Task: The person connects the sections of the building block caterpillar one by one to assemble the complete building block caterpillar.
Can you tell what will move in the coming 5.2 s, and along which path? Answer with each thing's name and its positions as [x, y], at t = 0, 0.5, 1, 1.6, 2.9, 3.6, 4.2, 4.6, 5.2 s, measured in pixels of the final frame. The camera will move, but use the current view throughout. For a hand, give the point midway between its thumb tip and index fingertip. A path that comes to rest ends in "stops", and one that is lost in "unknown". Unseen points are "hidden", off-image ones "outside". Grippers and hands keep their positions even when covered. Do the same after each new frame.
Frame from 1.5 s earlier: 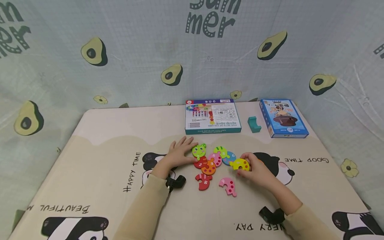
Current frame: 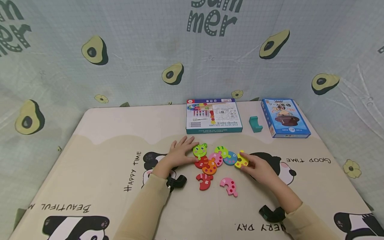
red caterpillar block: [205, 181] [205, 181] [205, 181] [205, 181] [207, 179] [252, 164] [255, 160] [253, 159] [253, 157]
right hand: [238, 160] [237, 162] [237, 162] [232, 161] [202, 179] [244, 163] [248, 160] stops

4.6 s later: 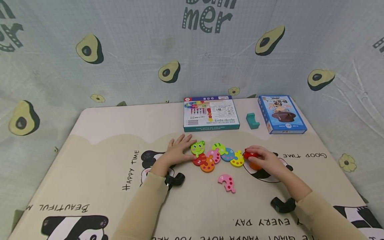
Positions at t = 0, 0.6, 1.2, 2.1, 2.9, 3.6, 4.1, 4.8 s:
red caterpillar block: [250, 155] [250, 153] [249, 151] [241, 151] stops
pink spotted caterpillar block: [227, 182] [227, 182] [227, 182] [227, 182] [227, 182] [226, 181] [226, 182] [249, 146]
right hand: [244, 154] [243, 155] [244, 151] [237, 151] [249, 151] [220, 182] [219, 184] [242, 145]

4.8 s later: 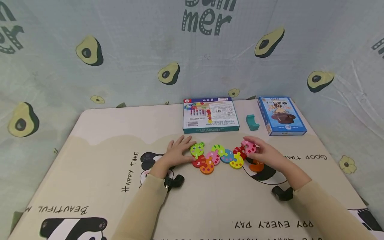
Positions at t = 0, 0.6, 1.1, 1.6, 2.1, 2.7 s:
right hand: [242, 146] [241, 142] [241, 143] [240, 143] [239, 145] [250, 164]

